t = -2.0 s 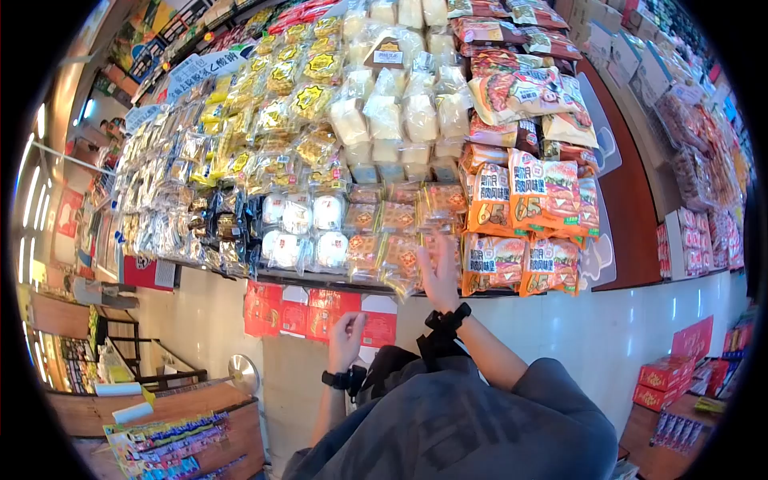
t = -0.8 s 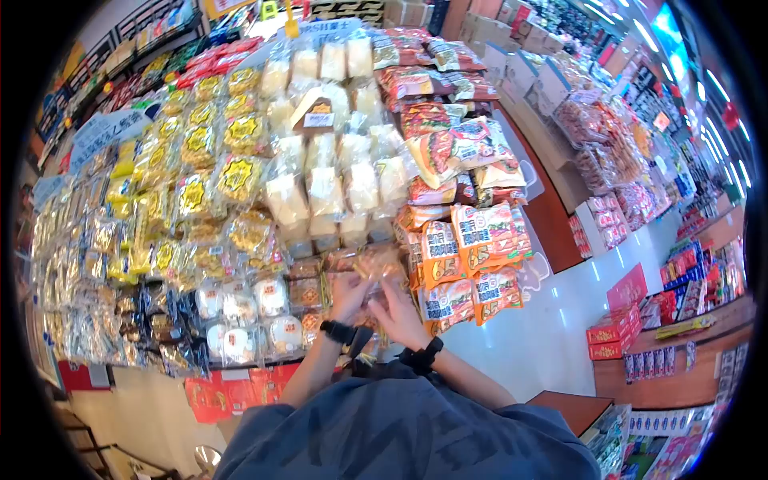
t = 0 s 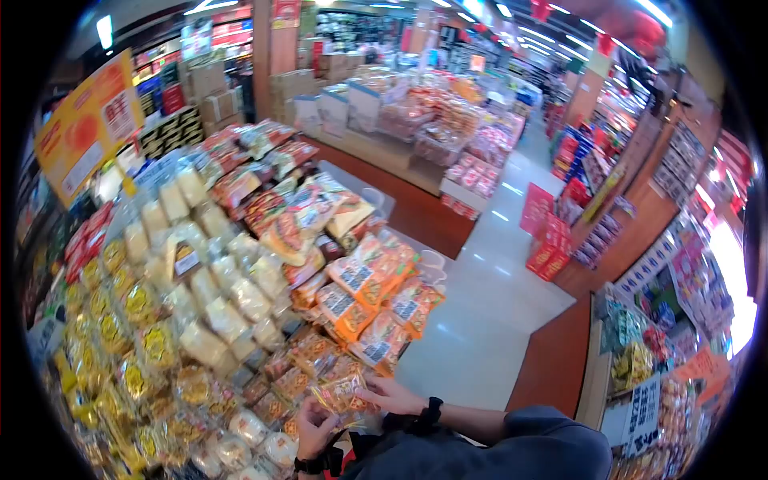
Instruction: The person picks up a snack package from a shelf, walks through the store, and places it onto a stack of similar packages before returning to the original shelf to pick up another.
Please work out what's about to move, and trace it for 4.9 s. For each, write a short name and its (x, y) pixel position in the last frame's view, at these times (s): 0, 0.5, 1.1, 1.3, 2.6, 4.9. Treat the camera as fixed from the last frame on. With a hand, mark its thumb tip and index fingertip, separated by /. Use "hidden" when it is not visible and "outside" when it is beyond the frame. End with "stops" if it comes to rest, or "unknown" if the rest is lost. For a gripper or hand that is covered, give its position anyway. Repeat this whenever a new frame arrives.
clear-wrapped waffle snack pack with yellow edges: (342, 396) (409, 387) (519, 340) (522, 330) (466, 219) (327, 130)
left hand: (335, 411)/(325, 395) (397, 381)/(396, 380) (520, 327)/(511, 328) (522, 319)/(512, 324) (464, 212)/(458, 218) (340, 62)/(343, 64)
right hand: (358, 387)/(360, 395) (427, 384)/(422, 387) (524, 323)/(514, 334) (527, 313)/(519, 323) (464, 207)/(462, 212) (322, 124)/(323, 130)

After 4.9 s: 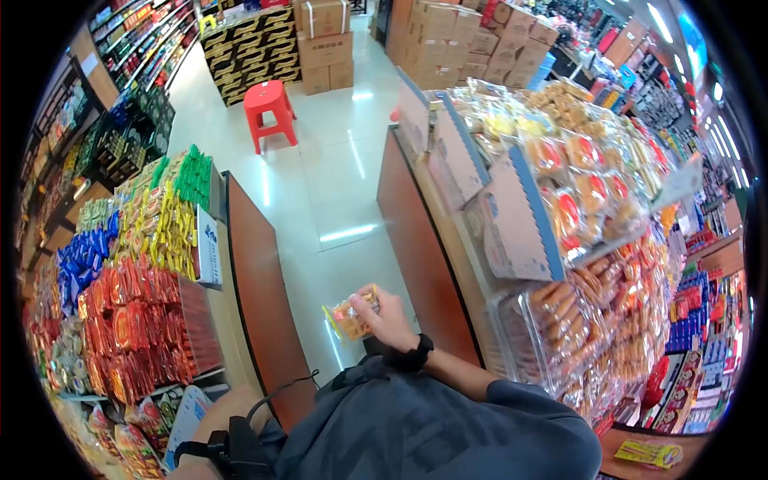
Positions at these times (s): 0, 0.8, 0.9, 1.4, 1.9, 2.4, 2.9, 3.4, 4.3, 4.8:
clear-wrapped waffle snack pack with yellow edges: (353, 314) (331, 155) (330, 149) (298, 101) (269, 91) (248, 68) (209, 77) (186, 76) (184, 56) (201, 41)
left hand: outside (334, 20)/(333, 10) (332, 11)/(332, 1) (230, 6)/outside (233, 1)/outside (222, 60)/(224, 65) (200, 74)/(205, 78) (178, 70)/(183, 75) (181, 51)/(183, 55) (196, 35)/(198, 39)
right hand: (352, 286)/(354, 287) (323, 132)/(327, 139) (321, 125)/(325, 133) (291, 81)/(296, 88) (262, 74)/(266, 79) (244, 54)/(245, 60) (210, 62)/(210, 67) (184, 64)/(185, 70) (184, 44)/(186, 48) (201, 32)/(202, 36)

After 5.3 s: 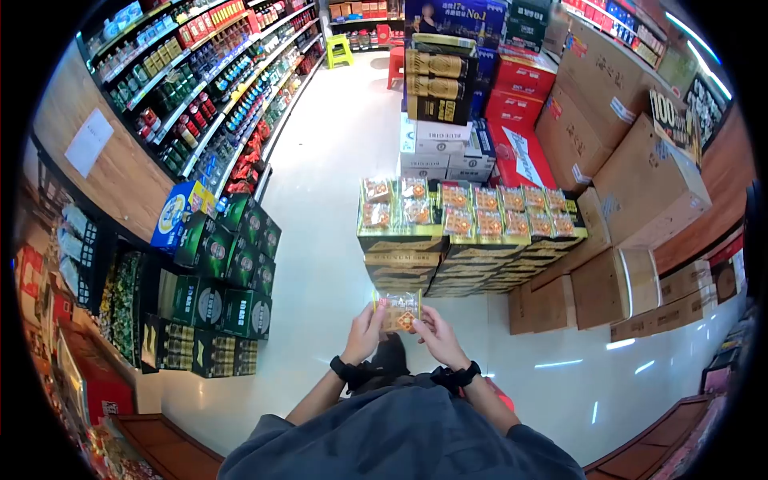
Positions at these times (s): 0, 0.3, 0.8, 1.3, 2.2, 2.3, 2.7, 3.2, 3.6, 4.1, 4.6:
clear-wrapped waffle snack pack with yellow edges: (398, 312) (394, 261) (376, 233) (379, 217) (378, 213) (380, 212) (380, 212) (380, 212) (380, 212) hidden hidden
left hand: (381, 304)/(386, 307) (376, 259)/(374, 258) (360, 238)/(356, 230) (365, 220)/(359, 214) (363, 217)/(355, 210) (359, 219)/(352, 213) (363, 244)/(359, 240) (423, 272)/(419, 276) (470, 400)/(464, 397) outside outside
right hand: (415, 319)/(417, 304) (403, 270)/(411, 257) (379, 235)/(390, 228) (380, 218)/(389, 210) (386, 225)/(397, 214) (390, 232)/(400, 221) (391, 248)/(405, 238) (437, 294)/(451, 285) (469, 422)/(480, 414) outside outside

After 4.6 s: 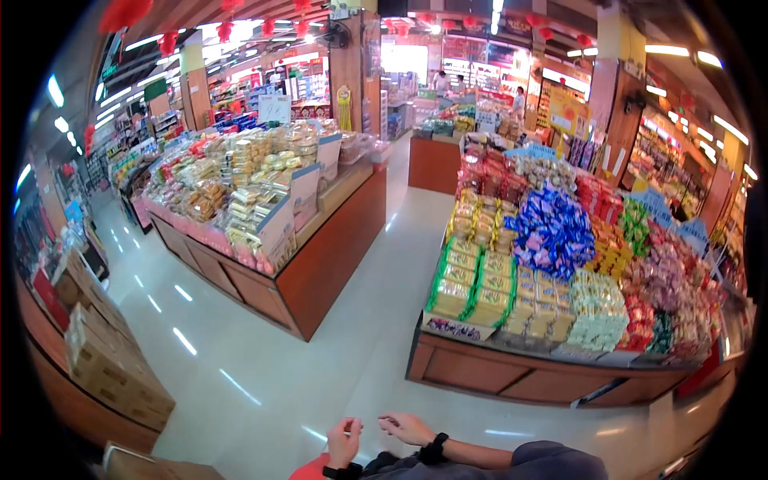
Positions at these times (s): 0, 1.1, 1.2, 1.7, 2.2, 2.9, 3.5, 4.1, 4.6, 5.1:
left hand: (357, 419)/(357, 420) (325, 283)/(327, 288) (329, 274)/(330, 280) (348, 210)/(350, 215) (361, 204)/(362, 209) (386, 171)/(387, 175) (434, 160)/(435, 165) (428, 152)/(429, 157) (418, 138)/(419, 142) (441, 134)/(441, 137)
right hand: (381, 421)/(379, 416) (336, 265)/(334, 272) (334, 259)/(334, 266) (353, 205)/(352, 211) (367, 203)/(367, 209) (389, 170)/(389, 176) (434, 161)/(436, 165) (432, 155)/(432, 158) (431, 141)/(431, 144) (448, 136)/(449, 138)

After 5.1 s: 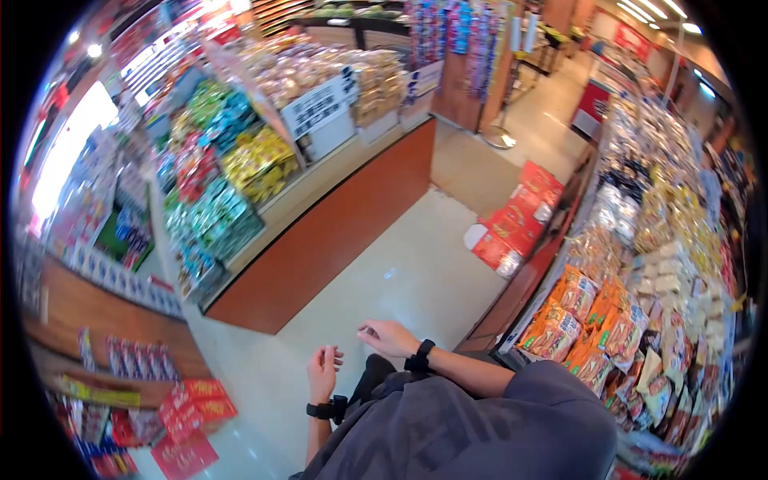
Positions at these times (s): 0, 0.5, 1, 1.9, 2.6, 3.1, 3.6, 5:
left hand: (329, 345)/(337, 347) (366, 269)/(370, 277) (417, 190)/(418, 198) (506, 142)/(504, 149) (566, 158)/(563, 162) (591, 168)/(588, 171) (617, 187)/(614, 190) (610, 213)/(605, 220)
right hand: (362, 333)/(362, 327) (396, 276)/(400, 274) (439, 195)/(438, 199) (518, 147)/(517, 153) (578, 169)/(571, 174) (598, 175)/(593, 179) (619, 185)/(615, 189) (600, 230)/(602, 237)

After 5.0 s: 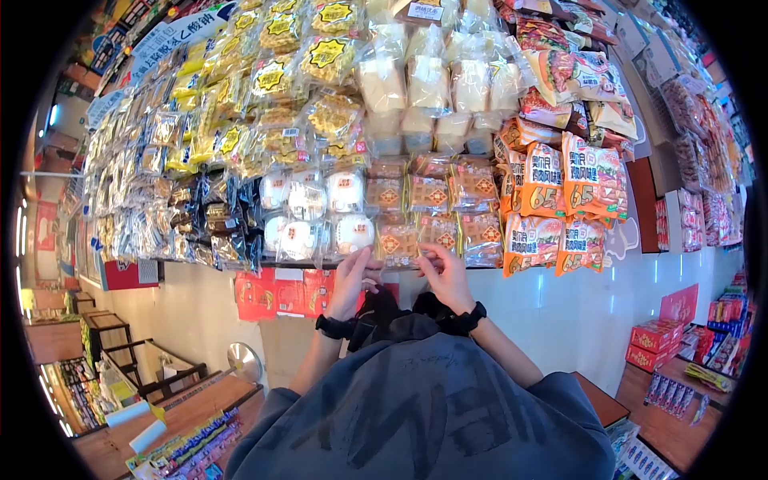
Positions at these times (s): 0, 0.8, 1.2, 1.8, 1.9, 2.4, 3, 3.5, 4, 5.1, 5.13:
clear-wrapped waffle snack pack with yellow edges: (397, 241) (474, 318) (526, 346) (593, 371) (598, 369) (653, 344) (663, 260) (661, 180) (643, 131) (586, 24) (584, 22)
left hand: (365, 249)/(372, 247) (470, 292)/(469, 296) (544, 335)/(542, 336) (617, 371)/(608, 371) (622, 368)/(614, 368) (673, 336)/(667, 337) (682, 250)/(676, 252) (676, 169)/(670, 171) (651, 111)/(649, 120) (586, 5)/(586, 11) (584, 3)/(584, 9)
right hand: (419, 258)/(419, 245) (497, 325)/(498, 311) (557, 365)/(554, 357) (621, 385)/(615, 373) (628, 381)/(621, 371) (675, 343)/(669, 341) (684, 251)/(678, 252) (679, 167)/(675, 169) (660, 116)/(654, 120) (593, 9)/(590, 15) (591, 7)/(589, 12)

